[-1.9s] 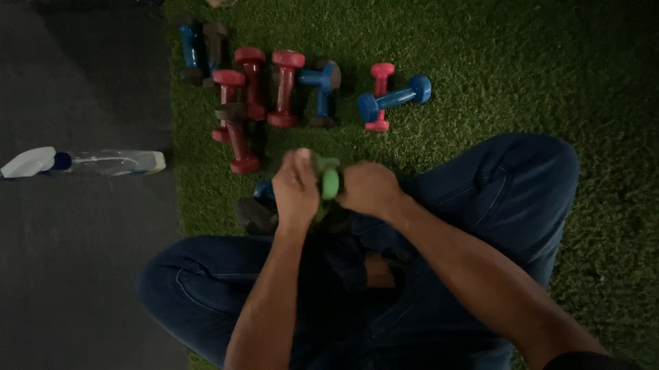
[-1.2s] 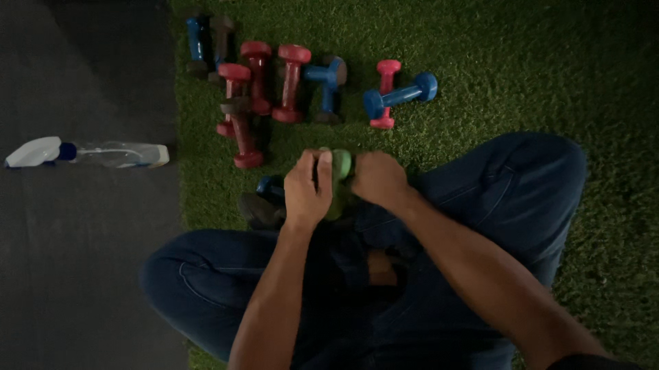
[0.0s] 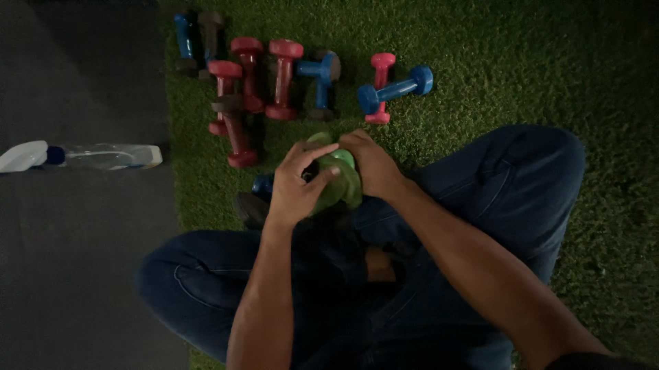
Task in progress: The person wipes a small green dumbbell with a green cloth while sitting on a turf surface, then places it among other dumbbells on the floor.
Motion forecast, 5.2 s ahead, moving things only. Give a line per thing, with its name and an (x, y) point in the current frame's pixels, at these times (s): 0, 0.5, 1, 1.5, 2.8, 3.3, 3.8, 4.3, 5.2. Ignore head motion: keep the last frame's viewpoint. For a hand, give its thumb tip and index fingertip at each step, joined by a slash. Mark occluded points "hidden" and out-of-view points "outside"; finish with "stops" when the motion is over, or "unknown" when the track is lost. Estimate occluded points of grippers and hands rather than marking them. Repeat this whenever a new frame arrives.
small green dumbbell: (343, 161) (336, 158) (330, 154) (337, 157) (348, 151) (351, 154) (351, 148) (343, 154) (343, 156)
green cloth: (335, 180) (338, 187) (336, 185) (381, 178) (359, 181) (365, 180) (374, 179) (359, 164) (357, 180)
left hand: (339, 172)/(339, 151) (330, 156)/(333, 154) (318, 172)/(331, 152) (348, 177)/(337, 150) (360, 170)/(352, 136) (366, 172)/(359, 139) (364, 167)/(354, 136) (366, 166)/(353, 140) (358, 165)/(345, 141)
right hand: (325, 175)/(328, 154) (344, 172)/(348, 148) (350, 162)/(337, 150) (405, 134)/(397, 119) (351, 158)/(350, 147) (355, 156)/(352, 145) (374, 163)/(369, 153) (345, 156)/(343, 135) (349, 176)/(339, 169)

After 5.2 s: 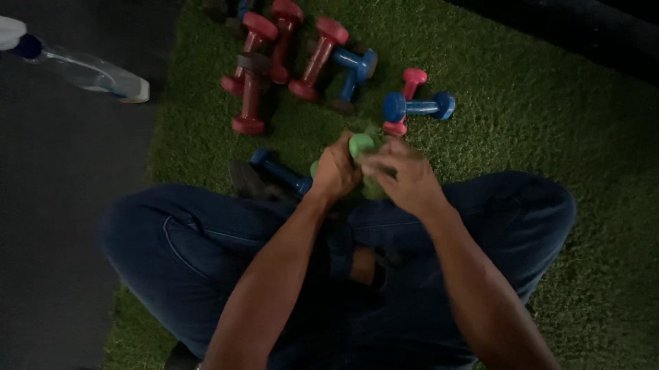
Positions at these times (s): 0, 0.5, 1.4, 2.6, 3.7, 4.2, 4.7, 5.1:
small green dumbbell: (355, 151) (352, 146) (356, 139) (362, 134) (360, 130) (360, 129) (365, 127) (364, 133)
green cloth: (374, 177) (373, 175) (372, 163) stops
left hand: (369, 163)/(361, 137) (359, 157)/(362, 138) (364, 158)/(362, 122) (361, 154)/(361, 113) (364, 147)/(361, 112) (366, 144)/(361, 113) (369, 147)/(361, 113) (370, 152)/(367, 111)
right hand: (367, 171)/(358, 162) (366, 166)/(360, 159) (377, 138)/(375, 130) (381, 138)/(382, 123) (374, 140)/(378, 120) (374, 144)/(377, 123) (379, 144)/(383, 121) (373, 148)/(378, 123)

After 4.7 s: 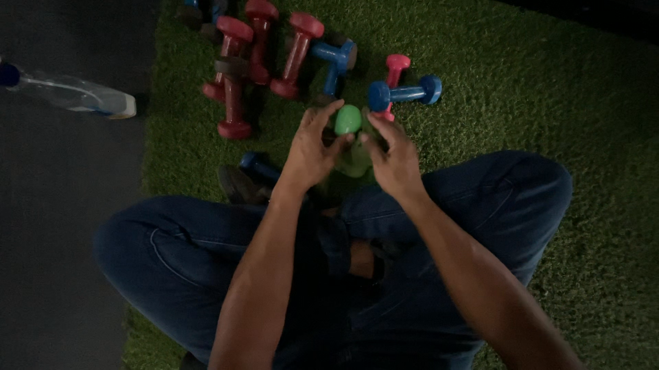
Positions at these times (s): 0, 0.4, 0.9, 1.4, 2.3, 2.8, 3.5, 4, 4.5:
small green dumbbell: (348, 122) (347, 128) (342, 126) (342, 126) (342, 146) (341, 129) (338, 127) (341, 135) (322, 150)
green cloth: (355, 155) (354, 158) (351, 160) (343, 165) (350, 172) (344, 164) (353, 162) (390, 128) (349, 179)
left hand: (354, 142)/(342, 108) (356, 147)/(348, 106) (340, 131)/(341, 107) (334, 127)/(334, 107) (348, 159)/(350, 138) (343, 135)/(325, 123) (338, 143)/(322, 126) (353, 142)/(339, 129) (329, 141)/(321, 129)
right hand: (364, 138)/(367, 114) (359, 142)/(362, 116) (360, 143)/(360, 122) (352, 156)/(354, 138) (353, 152)/(349, 138) (358, 156)/(357, 139) (366, 150)/(367, 135) (349, 163)/(347, 146) (342, 146)/(333, 140)

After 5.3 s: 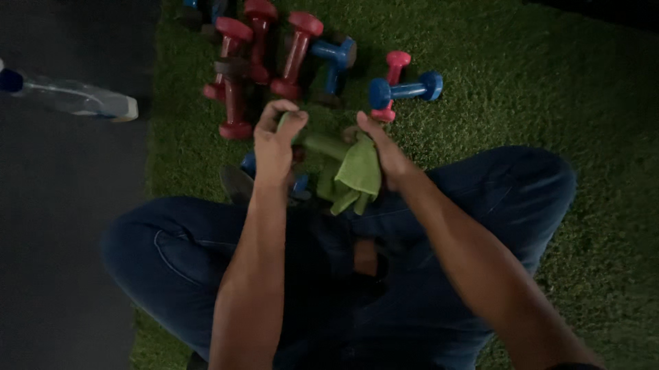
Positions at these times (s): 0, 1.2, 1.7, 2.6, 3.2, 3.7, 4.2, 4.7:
small green dumbbell: (321, 143) (318, 129) (325, 137) (323, 141) (328, 152) (326, 153) (323, 142) (313, 144)
green cloth: (355, 175) (344, 131) (352, 145) (339, 127) (349, 157) (348, 184) (349, 150) (340, 169)
left hand: (301, 114)/(297, 115) (316, 122)/(312, 120) (331, 132)/(327, 131) (333, 132)/(329, 132) (346, 149)/(343, 146) (316, 133)/(313, 133) (317, 126)/(315, 129) (292, 118)/(288, 118)
right hand: (364, 119)/(348, 144) (350, 132)/(347, 115) (355, 132)/(354, 122) (355, 136)/(346, 115) (341, 137)/(337, 125) (353, 161)/(329, 142) (357, 128)/(359, 118) (350, 133)/(342, 122)

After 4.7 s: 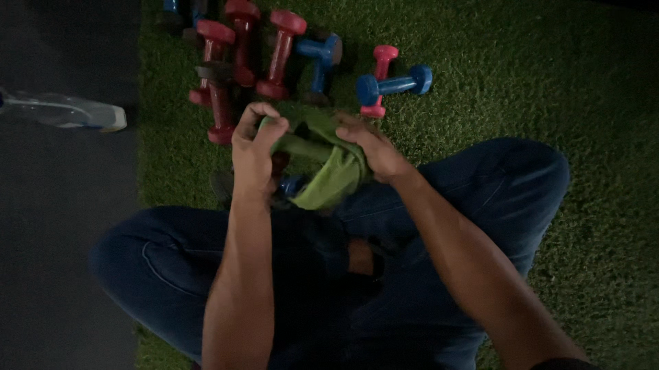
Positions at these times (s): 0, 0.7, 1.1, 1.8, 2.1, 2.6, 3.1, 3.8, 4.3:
small green dumbbell: (301, 146) (286, 121) (281, 115) (304, 125) (321, 133) (328, 126) (324, 137) (319, 135) (311, 127)
green cloth: (332, 170) (335, 121) (345, 108) (340, 153) (340, 161) (348, 158) (340, 161) (344, 156) (363, 133)
left hand: (278, 120)/(274, 121) (261, 117)/(256, 120) (249, 118)/(245, 120) (263, 119)/(263, 123) (289, 121)/(285, 124) (294, 125)/(298, 112) (283, 124)/(301, 134) (274, 128)/(291, 139) (260, 120)/(278, 135)
right hand: (338, 132)/(332, 120) (360, 116)/(367, 115) (363, 110)/(367, 84) (351, 119)/(350, 109) (375, 103)/(345, 110) (371, 91)/(364, 101) (364, 116)/(363, 98) (363, 119)/(361, 105) (381, 93)/(381, 85)

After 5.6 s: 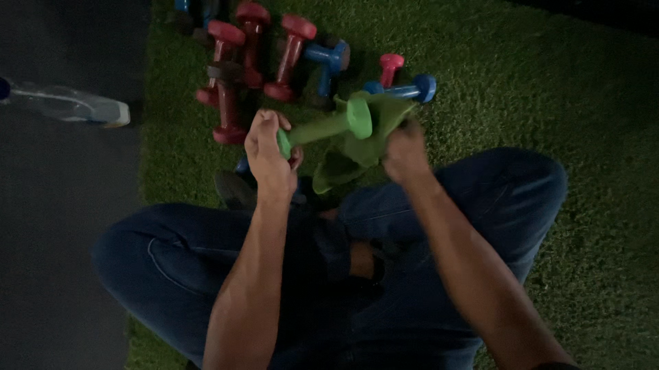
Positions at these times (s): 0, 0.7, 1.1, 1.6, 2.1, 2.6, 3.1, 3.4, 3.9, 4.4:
small green dumbbell: (321, 129) (324, 137) (334, 152) (334, 152) (337, 145) (340, 151) (326, 138) stops
green cloth: (362, 142) (365, 128) (354, 156) (350, 150) (361, 169) (357, 176) (351, 157) (352, 158) (347, 160) (350, 155)
left hand: (265, 118)/(289, 136) (278, 126)/(299, 144) (323, 144)/(330, 162) (329, 142)/(334, 155) (294, 119)/(310, 143) (314, 138)/(331, 137) (277, 117)/(300, 134) (265, 115)/(290, 133) (269, 114)/(292, 132) (287, 133)/(302, 142)
right hand: (405, 103)/(390, 62) (372, 122)/(377, 98) (364, 119)/(353, 123) (362, 116)/(356, 120) (369, 110)/(354, 117) (381, 121)/(357, 130) (378, 117)/(359, 110) (362, 128)/(359, 129) (355, 128)/(363, 120) (376, 120)/(362, 117)

